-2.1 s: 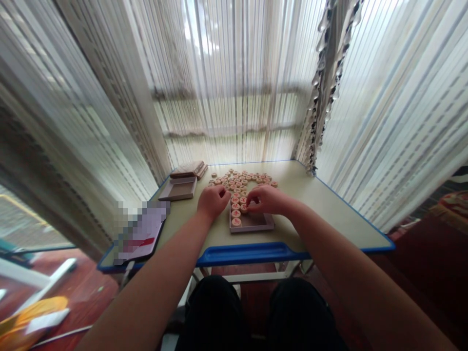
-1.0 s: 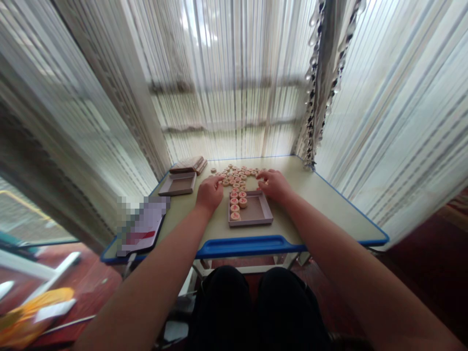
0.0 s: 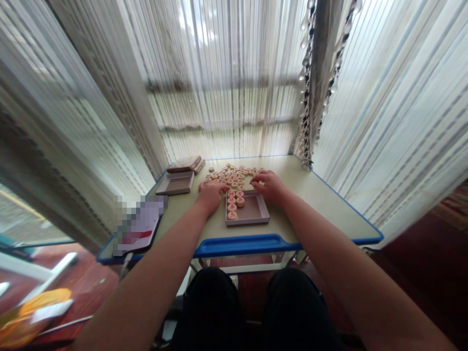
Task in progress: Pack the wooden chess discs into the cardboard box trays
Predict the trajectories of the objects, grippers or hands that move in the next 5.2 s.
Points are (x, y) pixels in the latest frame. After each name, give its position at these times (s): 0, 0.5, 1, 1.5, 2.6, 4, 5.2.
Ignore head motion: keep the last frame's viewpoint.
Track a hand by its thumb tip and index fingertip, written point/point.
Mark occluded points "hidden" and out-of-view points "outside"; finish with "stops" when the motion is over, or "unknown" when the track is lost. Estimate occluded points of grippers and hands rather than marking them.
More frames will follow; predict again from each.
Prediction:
round wooden chess disc with red character: hidden hidden (224, 187) (225, 181) (241, 191) (241, 211) (241, 209)
left hand: (218, 193)/(230, 189) (221, 190)/(228, 191) (225, 189)/(226, 188) (227, 183)/(224, 170) (220, 180)/(217, 175) (224, 185)/(221, 193) (224, 177)/(226, 187)
right hand: (252, 183)/(250, 184) (252, 183)/(252, 184) (251, 185)/(252, 185) (245, 190)/(243, 184) (241, 195)/(243, 191) (242, 213)/(246, 210) (249, 201)/(246, 200)

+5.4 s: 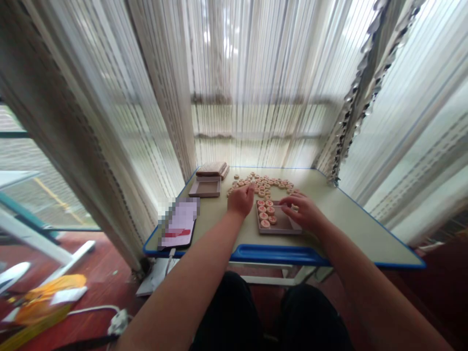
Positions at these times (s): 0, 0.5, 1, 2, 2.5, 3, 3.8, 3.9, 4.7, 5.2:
round wooden chess disc with red character: hidden (262, 191) (255, 192) (275, 220) stops
right hand: (282, 207)/(279, 207) (266, 189)/(263, 188) (257, 193)/(256, 192) (289, 226)/(287, 222) (292, 226)/(286, 227) (291, 226)/(285, 226) (289, 227)/(281, 228) (289, 227)/(280, 228) (286, 231)/(280, 229) (287, 231)/(281, 229)

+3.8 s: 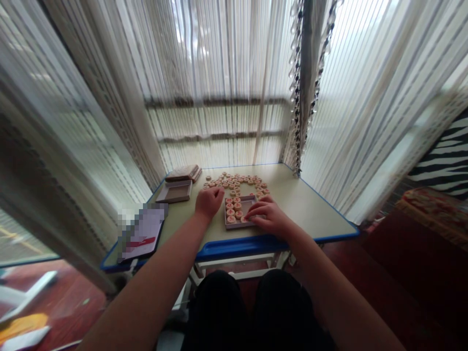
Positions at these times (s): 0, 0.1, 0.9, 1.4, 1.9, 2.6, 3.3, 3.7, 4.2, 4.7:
round wooden chess disc with red character: hidden hidden hidden hidden hidden (267, 201) (269, 198) (270, 200) (262, 198) (239, 218)
right hand: (252, 217)/(245, 220) (252, 218)/(244, 220) (249, 222)/(245, 221) (249, 222)/(245, 221) (252, 218)/(246, 218) (270, 201)/(267, 192) (269, 199)/(268, 199) (267, 200)/(270, 200) (260, 200)/(261, 197) (242, 217)/(242, 213)

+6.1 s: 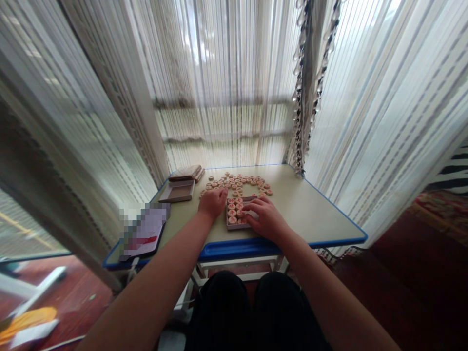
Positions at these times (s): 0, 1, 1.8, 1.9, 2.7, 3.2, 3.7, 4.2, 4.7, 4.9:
round wooden chess disc with red character: hidden hidden (245, 187) (244, 187) (231, 184) (228, 184) (231, 185) (245, 213) (242, 219) (241, 218)
left hand: (227, 190)/(225, 198) (225, 186)/(226, 196) (225, 186)/(225, 198) (226, 186)/(226, 198) (229, 189)/(228, 181) (228, 187)/(227, 181) (226, 190)/(229, 181) (224, 190)/(227, 187) (222, 192)/(225, 191) (222, 191)/(225, 186)
right hand: (245, 216)/(242, 212) (235, 189)/(230, 189) (244, 189)/(241, 187) (243, 189)/(240, 186) (233, 185)/(230, 181) (230, 184)/(229, 179) (234, 187)/(233, 185) (246, 215)/(245, 212) (245, 222)/(242, 219) (243, 221)/(242, 218)

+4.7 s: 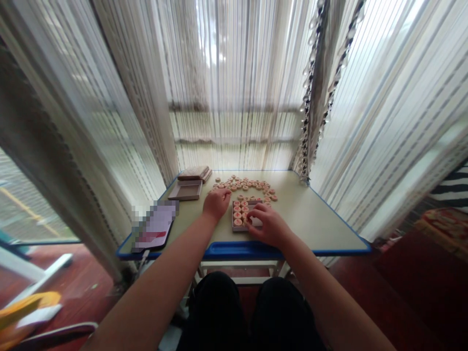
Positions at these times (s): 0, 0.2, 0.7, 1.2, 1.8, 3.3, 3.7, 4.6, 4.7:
left hand: (229, 194)/(232, 192) (229, 193)/(232, 188) (229, 194)/(232, 192) (229, 194)/(233, 194) (229, 195)/(232, 196) (231, 193)/(242, 193) (228, 189)/(237, 187) (218, 181)/(221, 181) (219, 182)/(223, 183)
right hand: (250, 225)/(248, 221) (248, 223)/(247, 220) (248, 224)/(244, 220) (251, 222)/(247, 223) (251, 220)/(255, 228) (259, 192)/(256, 193) (266, 189)/(262, 186) (263, 188)/(258, 187) (262, 189)/(256, 188)

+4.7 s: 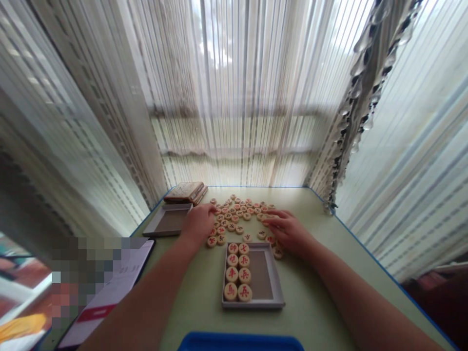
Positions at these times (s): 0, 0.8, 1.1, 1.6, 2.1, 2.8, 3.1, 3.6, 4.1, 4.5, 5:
left hand: (211, 211)/(217, 211) (219, 225)/(232, 223) (214, 223)/(229, 215) (213, 221)/(226, 215) (229, 219)/(230, 221) (225, 216)/(224, 221) (226, 228)/(224, 226) (224, 242)/(217, 233) (217, 227)/(223, 220) (212, 224)/(223, 218) (224, 220)/(227, 213)
right hand: (270, 224)/(261, 220) (256, 238)/(248, 238) (254, 237)/(245, 236) (262, 245)/(253, 245) (253, 248)/(245, 242) (258, 235)/(252, 227) (264, 234)/(256, 230) (259, 240)/(254, 237) (255, 238)/(250, 235) (257, 239)/(251, 235) (272, 227)/(266, 223)

